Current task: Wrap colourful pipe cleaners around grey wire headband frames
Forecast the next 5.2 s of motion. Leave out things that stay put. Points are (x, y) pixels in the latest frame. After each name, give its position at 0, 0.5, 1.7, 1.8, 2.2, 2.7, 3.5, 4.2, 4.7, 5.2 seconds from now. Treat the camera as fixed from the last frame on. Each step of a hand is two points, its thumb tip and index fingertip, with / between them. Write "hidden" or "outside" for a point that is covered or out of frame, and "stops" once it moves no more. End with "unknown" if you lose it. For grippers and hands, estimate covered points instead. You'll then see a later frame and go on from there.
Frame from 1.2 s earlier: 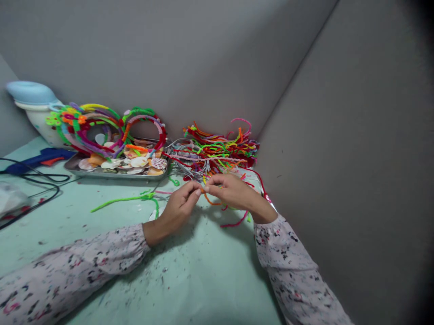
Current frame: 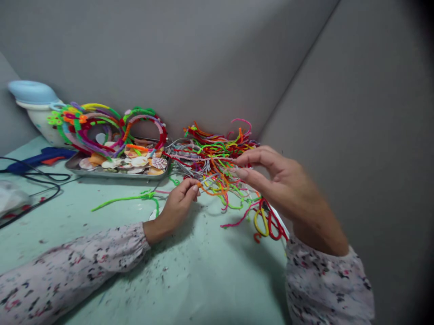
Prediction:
orange pipe cleaner: (218, 193) (230, 174) (228, 168) (234, 170) (230, 166) (215, 165) (215, 169) (216, 175) stops
grey wire headband frame: (209, 179) (206, 177) (205, 184) (205, 184) (204, 187) (205, 190) (210, 195) (209, 196) (211, 199) (212, 199)
left hand: (197, 187)/(201, 189) (196, 184)/(198, 188) (200, 186)/(200, 193) (200, 186)/(200, 194) (200, 188)/(200, 195) (203, 191)/(202, 197) (208, 198)/(210, 199) (208, 198)/(208, 206) (211, 201)/(209, 207) (212, 202)/(208, 208)
right hand: (240, 171)/(235, 168) (209, 200)/(204, 195) (207, 189)/(200, 186) (207, 189)/(200, 186) (209, 186)/(203, 184) (211, 186)/(209, 189) (212, 191)/(216, 197) (215, 194)/(218, 200) stops

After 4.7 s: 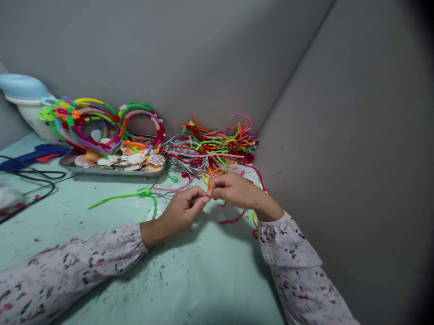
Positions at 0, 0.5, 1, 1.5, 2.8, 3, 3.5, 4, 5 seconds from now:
orange pipe cleaner: (214, 172) (215, 172) (215, 171) (210, 167) (206, 189) (205, 188) (205, 189) (205, 191) (212, 198)
grey wire headband frame: (209, 197) (209, 197) (209, 197) (207, 192) (204, 189) stops
left hand: (209, 198)/(206, 205) (209, 199)/(206, 206) (208, 198)/(207, 204) (204, 193)/(203, 197) (203, 191)/(203, 194) (202, 191)/(203, 194) (202, 191)/(202, 194) (203, 192)/(204, 196) (205, 194)/(206, 198)
right hand: (214, 194)/(216, 199) (214, 194)/(215, 199) (213, 194)/(215, 199) (211, 191)/(210, 189) (207, 188)/(203, 186) (207, 187)/(201, 185) (206, 187)/(203, 189) (209, 189)/(207, 194) (212, 193)/(211, 199)

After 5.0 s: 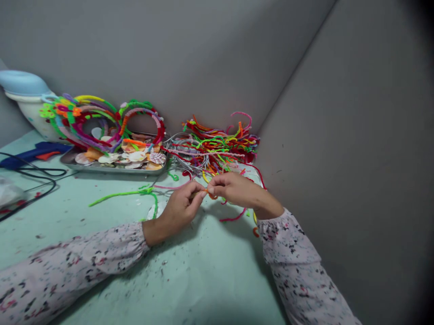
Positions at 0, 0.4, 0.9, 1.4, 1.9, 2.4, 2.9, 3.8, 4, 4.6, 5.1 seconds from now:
orange pipe cleaner: (213, 197) (212, 196) (216, 189) (207, 194) (215, 205) (230, 207) (241, 217) (236, 177) (229, 164) (213, 164) (205, 160)
grey wire headband frame: (205, 189) (206, 184) (210, 178) (207, 182) (208, 181) (212, 184) (209, 186) (204, 186) (204, 187) (204, 188) (204, 185)
left hand: (206, 193)/(207, 197) (205, 191)/(209, 191) (200, 185)/(202, 184) (198, 184)/(200, 183) (199, 184)/(201, 185) (202, 190)/(205, 191) (202, 190)/(204, 194) (201, 190)/(201, 193) (201, 191)/(201, 193) (202, 192)/(202, 195) (199, 188)/(198, 191)
right hand: (213, 192)/(212, 198) (208, 191)/(204, 184) (218, 181)/(214, 183) (210, 201)/(214, 207) (219, 217)/(234, 228) (239, 185)/(234, 194) (210, 191)/(204, 184) (205, 191)/(205, 188) (205, 191)/(204, 190) (207, 190)/(209, 192) (204, 186)/(205, 181)

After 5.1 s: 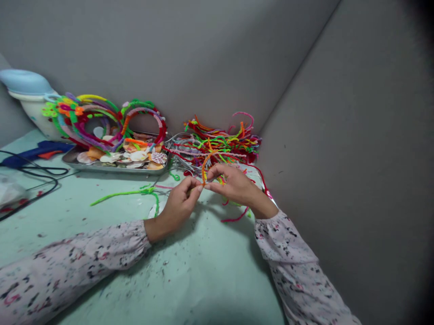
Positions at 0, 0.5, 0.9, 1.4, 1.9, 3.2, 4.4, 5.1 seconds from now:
orange pipe cleaner: (207, 159) (205, 156) (205, 157) (204, 163) (203, 169) (211, 189) (212, 188) (231, 164)
grey wire headband frame: (206, 184) (202, 183) (202, 184) (204, 185) (204, 184) (205, 184) (206, 180) (230, 156)
left hand: (201, 187)/(200, 191) (200, 185)/(200, 188) (200, 185)/(200, 189) (202, 187)/(202, 190) (201, 187)/(200, 190) (203, 189)/(202, 192) (202, 187)/(203, 180) (206, 190)/(205, 177)
right hand: (206, 185)/(207, 180) (202, 186)/(200, 185) (203, 185)/(199, 183) (206, 186)/(201, 185) (206, 184)/(201, 181) (208, 183)/(210, 190) (210, 179)/(213, 187) (234, 154)/(232, 161)

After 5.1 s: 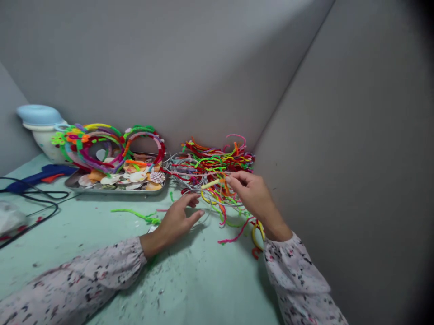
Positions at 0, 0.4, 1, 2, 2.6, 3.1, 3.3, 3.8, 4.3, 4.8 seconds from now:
orange pipe cleaner: (224, 187) (224, 177) (200, 192) (199, 202) (199, 203) (197, 204) (196, 205) (194, 211) (196, 215) (199, 206)
grey wire headband frame: (224, 179) (233, 167) (203, 194) (201, 206) (201, 207) (200, 208) (200, 208) (203, 205) (201, 204) (200, 201)
left hand: (202, 211)/(201, 197) (199, 218)/(202, 220) (199, 191)/(200, 197) (200, 204)/(198, 207) (200, 205)/(196, 210) (198, 206)/(193, 211) (197, 208)/(192, 212) (194, 195)/(193, 208) (196, 206)/(196, 204) (193, 200)/(196, 198)
right hand: (227, 178)/(226, 184) (241, 167)/(238, 171) (207, 196)/(203, 193) (205, 210)/(202, 211) (206, 209)/(202, 210) (203, 211)/(199, 211) (203, 212)/(198, 212) (207, 210)/(202, 209) (207, 208)/(200, 204) (198, 211)/(201, 203)

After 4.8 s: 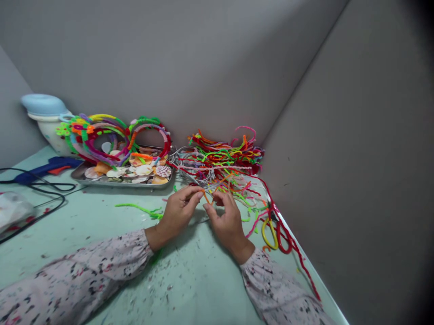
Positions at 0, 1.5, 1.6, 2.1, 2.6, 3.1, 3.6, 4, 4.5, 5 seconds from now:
orange pipe cleaner: (208, 200) (213, 198) (219, 205) (237, 212) (240, 219) (242, 215) (241, 198) (233, 189) (222, 187) (220, 189)
grey wire headband frame: (209, 195) (215, 206) (213, 202) (210, 201) (211, 197) (212, 198) (211, 203) (211, 203) stops
left hand: (202, 193)/(205, 191) (192, 185)/(194, 186) (194, 188)/(197, 188) (203, 197)/(206, 195) (205, 200)/(210, 200) (206, 201)/(210, 201) (207, 203)/(211, 201) (208, 204)/(212, 202) (207, 204)/(210, 207) (208, 206)/(209, 206)
right hand: (207, 205)/(211, 197) (190, 245)/(185, 242) (191, 231)/(189, 230) (213, 207)/(210, 204) (215, 203)/(211, 195) (215, 204)/(211, 194) (213, 203)/(210, 199) (214, 202)/(213, 203) (215, 203)/(213, 206) (214, 203)/(213, 207)

